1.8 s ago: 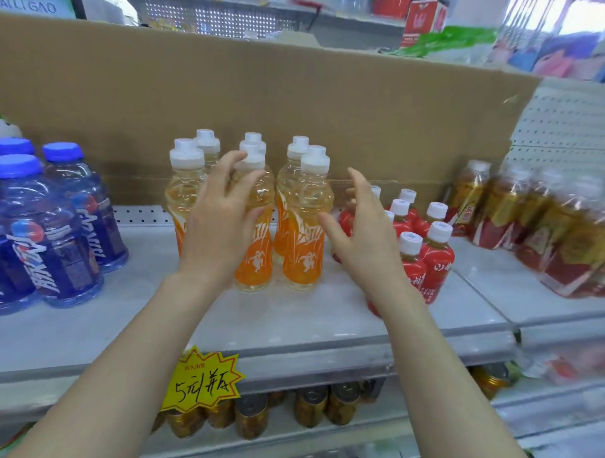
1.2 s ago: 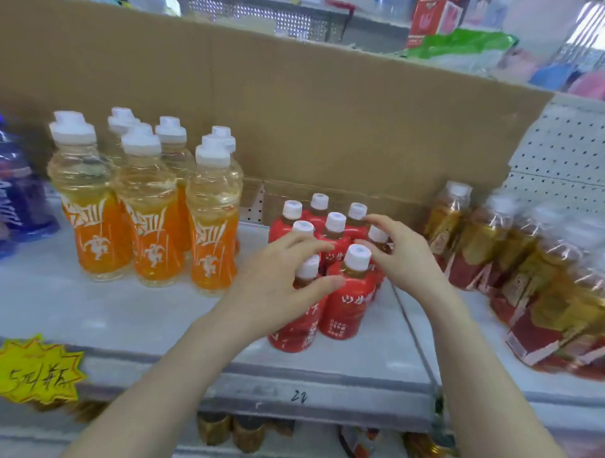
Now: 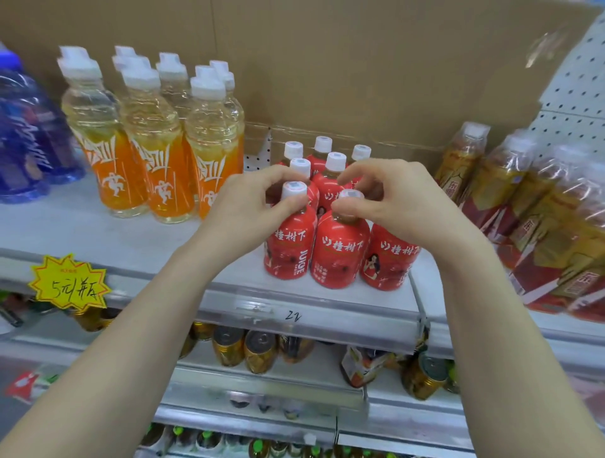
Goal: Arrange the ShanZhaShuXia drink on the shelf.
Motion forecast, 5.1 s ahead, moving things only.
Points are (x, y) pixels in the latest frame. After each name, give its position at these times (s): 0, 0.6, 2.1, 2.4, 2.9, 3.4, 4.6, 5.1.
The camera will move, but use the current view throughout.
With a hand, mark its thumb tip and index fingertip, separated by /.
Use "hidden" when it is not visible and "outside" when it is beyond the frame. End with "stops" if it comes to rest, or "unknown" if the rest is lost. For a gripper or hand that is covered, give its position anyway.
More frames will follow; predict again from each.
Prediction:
red ShanZhaShuXia bottle: (330, 187) (330, 187) (330, 187) (330, 187) (330, 187) (332, 188) (343, 197) (343, 197)
red ShanZhaShuXia bottle: (359, 160) (359, 160) (359, 160) (359, 160) (359, 160) (359, 160) (356, 176) (384, 202)
left hand: (305, 196)/(308, 178) (316, 204)/(296, 188) (348, 207)/(358, 184) (341, 201)/(357, 185) (354, 201)/(360, 183) (307, 177)/(315, 159) (308, 167)/(320, 161) (303, 167)/(319, 161)
right hand: (334, 202)/(335, 189) (349, 182)/(348, 180) (387, 207)/(387, 197) (388, 206)/(387, 197) (386, 209)/(387, 202) (332, 164)/(321, 154) (361, 147)/(357, 132) (391, 181)/(380, 170)

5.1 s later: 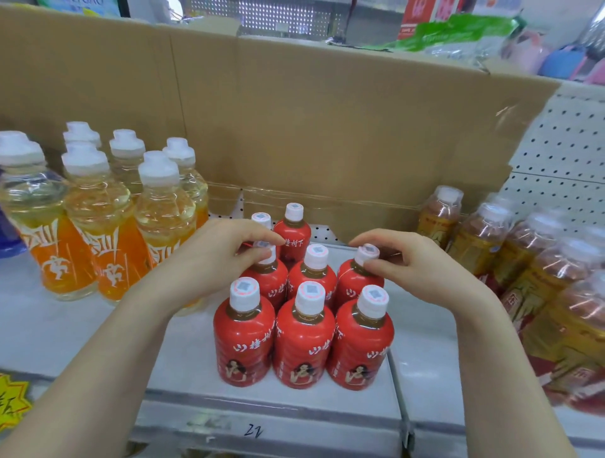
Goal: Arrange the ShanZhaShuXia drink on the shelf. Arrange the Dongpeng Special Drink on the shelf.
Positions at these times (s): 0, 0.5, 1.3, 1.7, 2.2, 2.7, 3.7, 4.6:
red ShanZhaShuXia bottle: (260, 227) (253, 251) (276, 245) stops
red ShanZhaShuXia bottle: (292, 236) (292, 236) (318, 245) (323, 248) stops
gold Dongpeng drink bottle: (573, 347) (573, 347) (573, 347) (573, 347) (573, 347) (563, 345) (463, 343) (472, 346)
gold Dongpeng drink bottle: (477, 246) (477, 246) (477, 246) (477, 246) (477, 246) (477, 246) (478, 292) (532, 249)
left hand: (267, 249)/(285, 241) (274, 212)/(288, 210) (279, 218)/(290, 210) (296, 232)/(312, 218) (534, 360)/(547, 284) (602, 373)/(560, 304) (495, 364)/(459, 299) (493, 365)/(480, 310)
right hand: (363, 260)/(351, 247) (324, 211)/(304, 197) (321, 229)/(312, 220) (415, 261)/(411, 238) outside outside (470, 233)/(477, 219) (454, 212)/(449, 187)

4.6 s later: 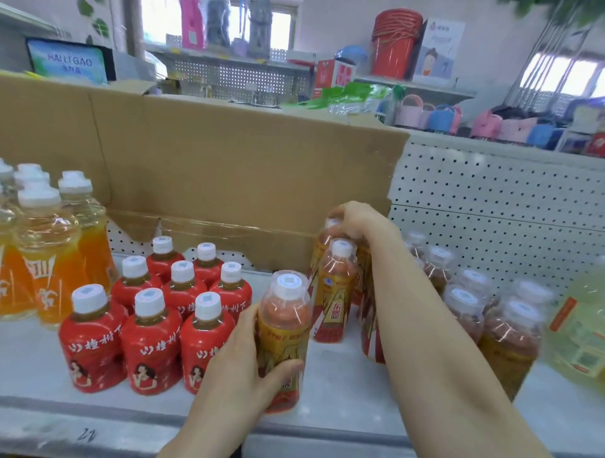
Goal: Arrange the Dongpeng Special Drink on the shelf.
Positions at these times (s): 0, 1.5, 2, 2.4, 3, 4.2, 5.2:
gold Dongpeng drink bottle: (283, 342) (353, 336) (398, 343) stops
gold Dongpeng drink bottle: (325, 246) (344, 241) stops
gold Dongpeng drink bottle: (399, 301) (399, 301) (399, 301) (399, 301) (399, 301) (419, 326) (392, 276)
gold Dongpeng drink bottle: (463, 316) (463, 316) (463, 316) (461, 353) (370, 378) (376, 376) (460, 368)
gold Dongpeng drink bottle: (477, 295) (477, 295) (477, 295) (477, 295) (467, 332) (529, 316) (529, 316)
left hand: (305, 361)/(279, 307) (370, 348)/(343, 294) (435, 345)/(397, 291) (487, 359)/(457, 293) (386, 371)/(338, 300) (398, 377)/(363, 300) (401, 322)/(385, 273)
right hand: (324, 235)/(328, 215) (497, 312)/(500, 288) (496, 337)/(534, 299) (517, 319)/(549, 282) (466, 318)/(469, 274) (424, 308)/(425, 263) (457, 331)/(446, 283)

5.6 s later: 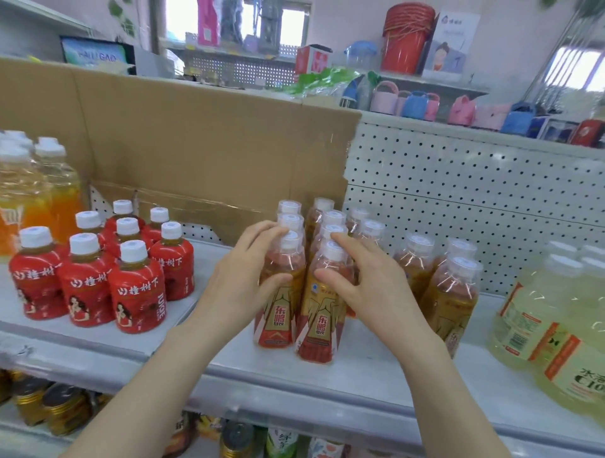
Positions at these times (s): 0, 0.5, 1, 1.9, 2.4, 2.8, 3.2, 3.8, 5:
gold Dongpeng drink bottle: (281, 293) (285, 279) stops
gold Dongpeng drink bottle: (320, 213) (320, 213) (320, 213) (320, 213) (320, 213) (320, 213) (320, 213) (320, 213) (362, 262)
gold Dongpeng drink bottle: (332, 222) (332, 222) (317, 217) (322, 219) stops
gold Dongpeng drink bottle: (356, 222) (356, 222) (356, 222) (356, 222) (356, 222) (356, 222) (356, 222) (368, 277) (456, 317)
gold Dongpeng drink bottle: (370, 236) (370, 236) (370, 236) (370, 236) (370, 236) (387, 272) (447, 280) (518, 297) (518, 297)
gold Dongpeng drink bottle: (322, 302) (338, 291) stops
gold Dongpeng drink bottle: (412, 266) (412, 266) (412, 266) (421, 276) (430, 308) (393, 337) (354, 324) (338, 327) (332, 326)
left hand: (289, 274)/(287, 228) (302, 247)/(300, 210) (303, 252)/(299, 216) (422, 302)/(401, 250) (435, 316)/(407, 275) (399, 354)/(371, 310) (360, 339)/(323, 294) (346, 333)/(311, 292) (353, 336)/(308, 288)
right hand: (318, 269)/(330, 231) (337, 214)/(333, 194) (319, 210)/(315, 196) (435, 285)/(465, 244) (461, 261)/(467, 231) (366, 263)/(371, 240) (409, 268)/(435, 248) (356, 241)/(362, 217) (369, 218)/(359, 210)

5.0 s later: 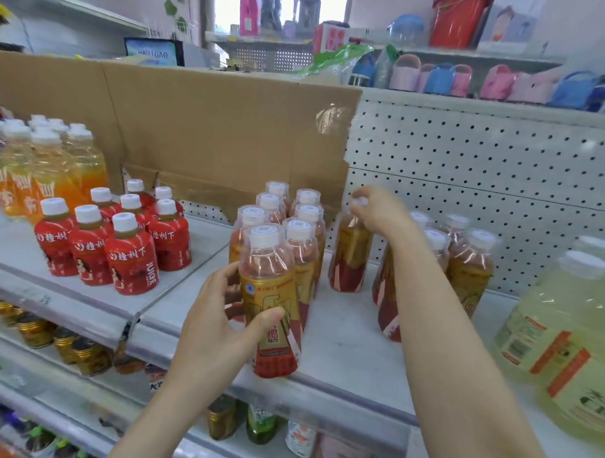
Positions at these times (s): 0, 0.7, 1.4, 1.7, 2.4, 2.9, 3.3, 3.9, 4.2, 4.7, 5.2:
gold Dongpeng drink bottle: (351, 248) (340, 249) (344, 212) stops
gold Dongpeng drink bottle: (402, 302) (402, 302) (402, 302) (402, 302) (400, 306) (358, 306) (326, 297) (320, 292) (329, 287) stops
gold Dongpeng drink bottle: (389, 269) (389, 269) (389, 269) (389, 269) (389, 269) (389, 269) (389, 269) (389, 269) (398, 265) (393, 271) (378, 246)
gold Dongpeng drink bottle: (270, 302) (268, 305) (342, 316) (346, 289) (349, 227) stops
left hand: (283, 313)/(256, 264) (278, 315)/(251, 266) (335, 307)/(320, 256) (307, 272)/(292, 215) (304, 271)/(291, 219) (302, 274)/(292, 219) (300, 274)/(292, 220) (292, 274)/(286, 218) (291, 273)/(286, 219) (290, 274)/(285, 219) (293, 254)/(288, 222)
right hand: (357, 201)/(350, 193) (347, 204)/(342, 194) (345, 277)/(356, 235) (341, 256)/(360, 215) (401, 230)/(417, 203) (350, 260)/(377, 228) (327, 260)/(351, 223) (311, 262)/(344, 217) (420, 245)/(435, 210) (395, 246)/(421, 215) (378, 213)/(393, 193)

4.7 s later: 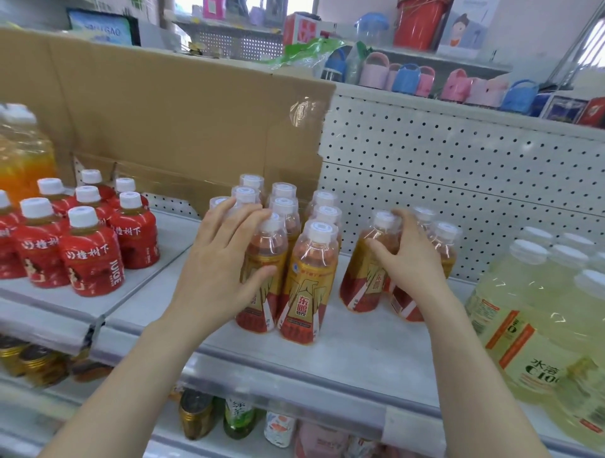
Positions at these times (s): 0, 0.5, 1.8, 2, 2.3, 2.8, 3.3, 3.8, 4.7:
gold Dongpeng drink bottle: (370, 263) (354, 238) (320, 191) (320, 191) (320, 191) (320, 191) (320, 191) hidden hidden
gold Dongpeng drink bottle: (433, 264) (433, 264) (433, 264) (422, 272) (405, 289) (402, 292) (375, 310) (237, 295) (256, 282)
left hand: (269, 268)/(264, 213) (273, 248)/(266, 216) (268, 245)/(264, 215) (269, 245)/(264, 214) (307, 263)/(315, 236) (390, 309)/(381, 255) (228, 285)/(219, 244) (232, 344)/(219, 280) (248, 176)/(255, 153)
right hand: (369, 238)/(392, 208) (352, 207)/(366, 188) (371, 186)/(373, 170) (424, 237)/(453, 217) (405, 246)/(420, 231) (381, 271)/(413, 235) (366, 290)/(416, 234) (217, 274)/(267, 235) (367, 212)/(368, 200)

